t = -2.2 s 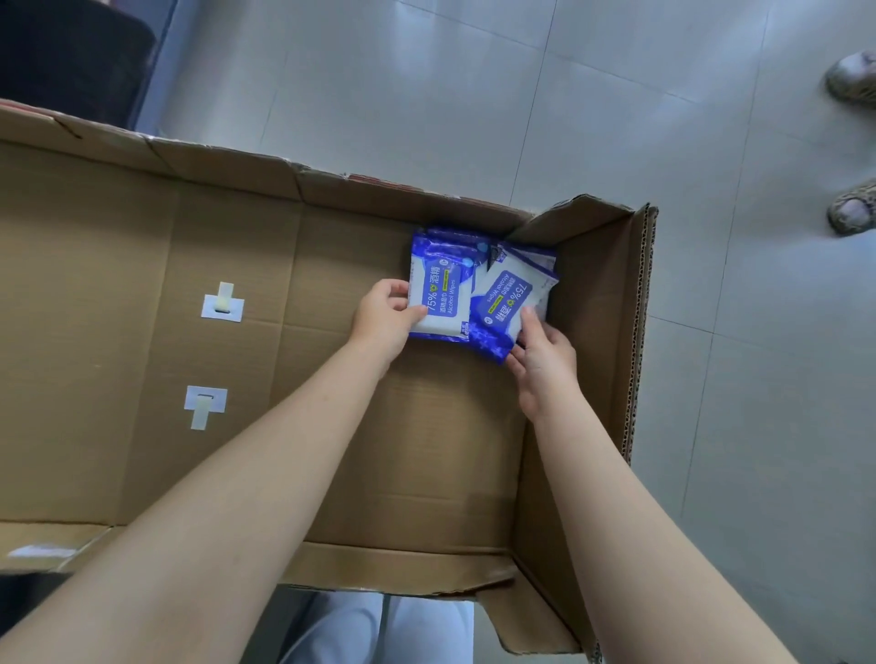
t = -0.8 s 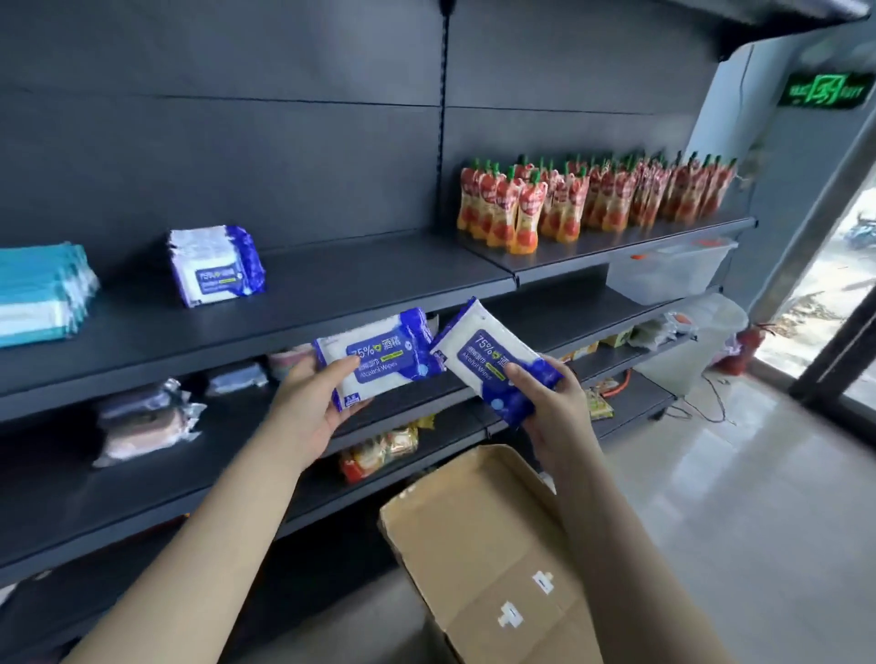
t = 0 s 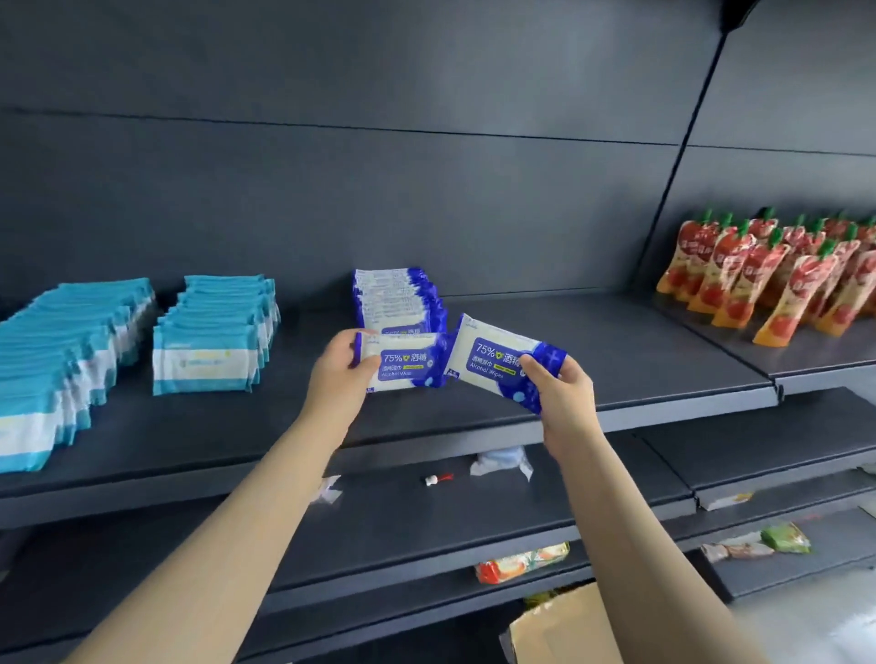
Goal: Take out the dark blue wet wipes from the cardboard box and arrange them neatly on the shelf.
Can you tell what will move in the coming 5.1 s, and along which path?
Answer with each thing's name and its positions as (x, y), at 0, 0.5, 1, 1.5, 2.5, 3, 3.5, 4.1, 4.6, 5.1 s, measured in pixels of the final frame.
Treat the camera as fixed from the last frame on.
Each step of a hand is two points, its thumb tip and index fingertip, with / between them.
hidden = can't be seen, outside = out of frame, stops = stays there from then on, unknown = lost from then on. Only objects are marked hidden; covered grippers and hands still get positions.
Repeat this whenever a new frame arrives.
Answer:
dark blue wet wipes pack: (402, 361) (393, 339) (405, 326) hidden hidden hidden hidden hidden hidden hidden
dark blue wet wipes pack: (504, 363) (447, 352) (415, 349) (411, 348) (407, 339) stops
left hand: (371, 354)/(373, 335) (371, 335)/(368, 318) (385, 345)/(370, 318) (374, 343)/(351, 312) (530, 647)/(539, 633) outside outside outside outside outside
right hand: (520, 352)/(526, 352) (465, 339)/(471, 331) (430, 336)/(450, 325) (434, 327)/(456, 319) outside outside outside outside outside outside

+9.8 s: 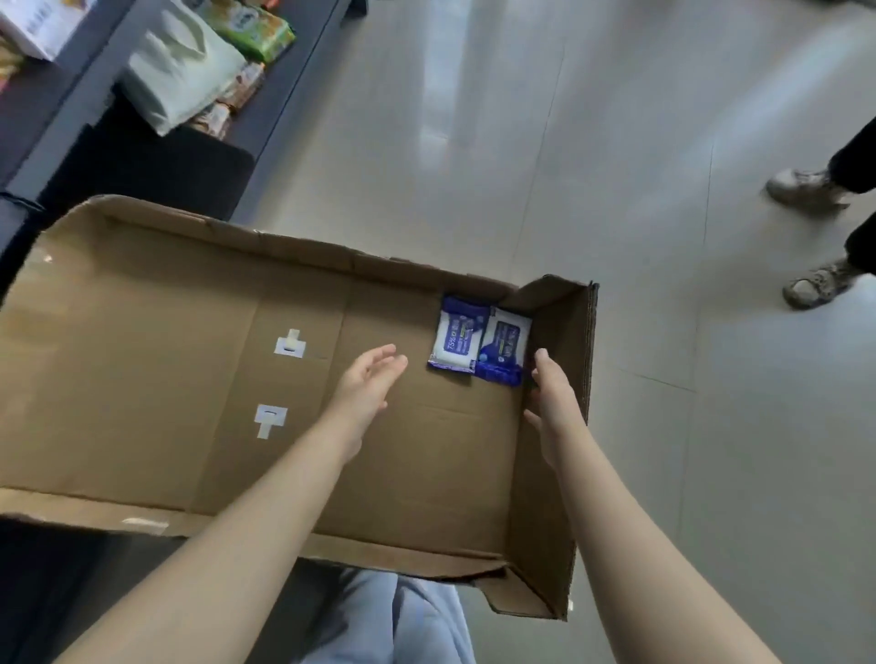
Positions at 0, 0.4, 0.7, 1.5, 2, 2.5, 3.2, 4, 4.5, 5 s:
dark blue wet wipes pack: (458, 335) (458, 335) (457, 331) outside hidden hidden hidden hidden hidden hidden
dark blue wet wipes pack: (504, 346) (504, 346) (500, 343) (441, 194) hidden hidden hidden hidden hidden hidden
left hand: (404, 356)/(400, 346) (447, 341)/(433, 333) (446, 343)/(441, 342) outside/(24, 320) unknown
right hand: (541, 354)/(536, 355) (521, 343)/(517, 348) (498, 348)/(505, 355) (423, 221)/(444, 194) unknown

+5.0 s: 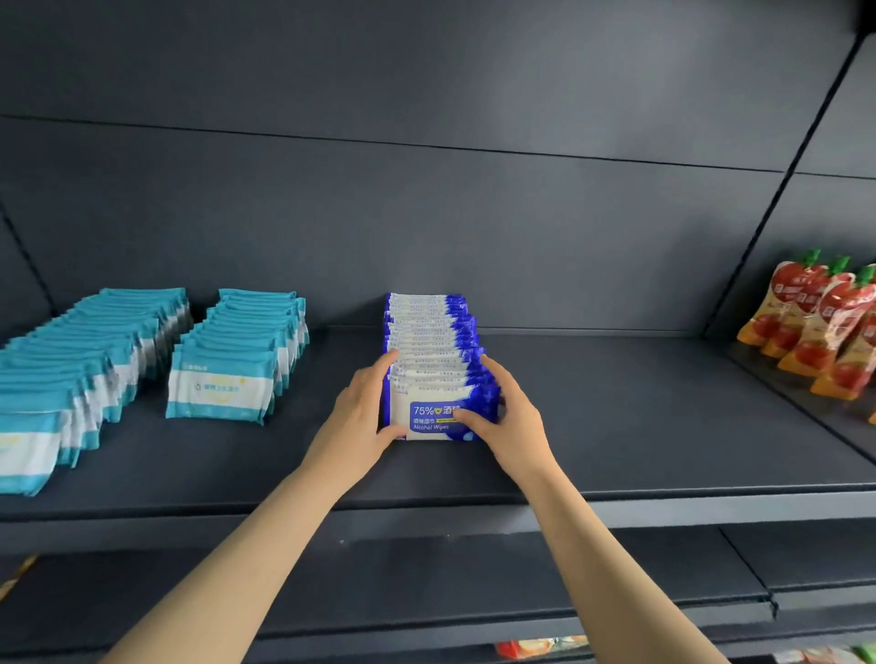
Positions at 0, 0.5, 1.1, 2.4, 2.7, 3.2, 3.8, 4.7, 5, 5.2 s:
left hand: (408, 428)/(393, 353) (409, 440)/(397, 358) (405, 423)/(395, 352) (242, 422)/(239, 360) (237, 406)/(238, 354) (233, 407)/(219, 353) (215, 387)/(165, 335) (204, 394)/(186, 346) (208, 393)/(180, 346) (209, 395)/(179, 334)
right hand: (455, 413)/(482, 358) (457, 419)/(473, 358) (450, 415)/(477, 356) (420, 436)/(426, 378) (409, 417)/(417, 371) (399, 423)/(417, 372) (253, 398)/(310, 343) (259, 388)/(283, 336) stops

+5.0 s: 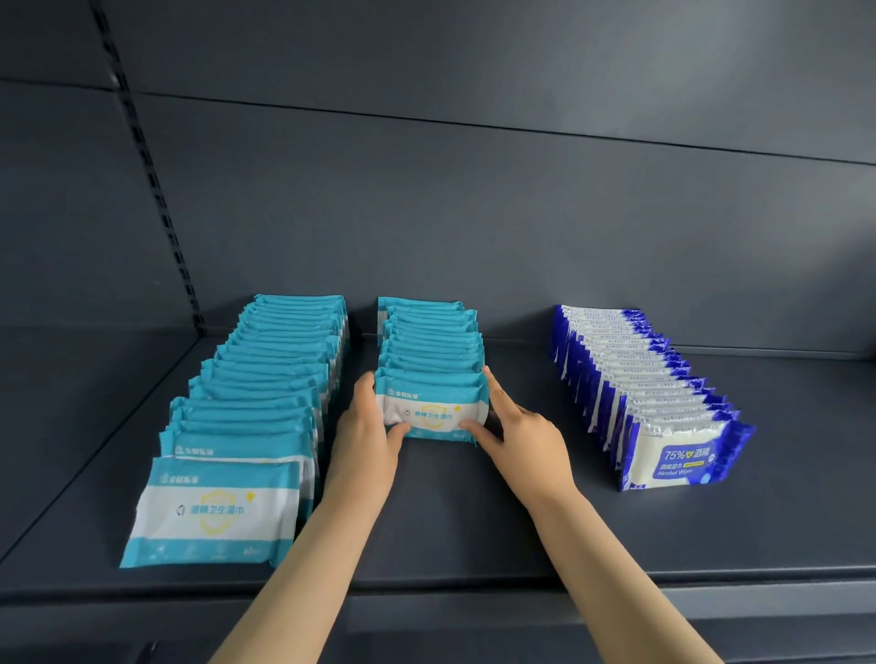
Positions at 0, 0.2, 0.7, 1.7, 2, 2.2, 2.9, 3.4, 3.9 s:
short row of teal wet wipes packs: (431, 368) (434, 369) (438, 375) (416, 384) (421, 380) (420, 374) (410, 379) stops
long row of teal wet wipes packs: (252, 422) (252, 422) (252, 422) (267, 399) (272, 397) (282, 392) stops
left hand: (403, 423)/(370, 368) (405, 426)/(378, 356) (407, 430)/(383, 353) (243, 507)/(239, 456) (249, 504)/(267, 456) (266, 496)/(290, 448) (229, 506)/(194, 399) (221, 513)/(190, 398) (214, 498)/(189, 413)
right hand: (466, 417)/(489, 358) (468, 423)/(496, 356) (478, 434)/(509, 369) (385, 475)/(406, 410) (406, 452)/(416, 400) (406, 446)/(415, 396) (296, 483)/(336, 407) (279, 491)/(340, 408) (270, 481)/(326, 413)

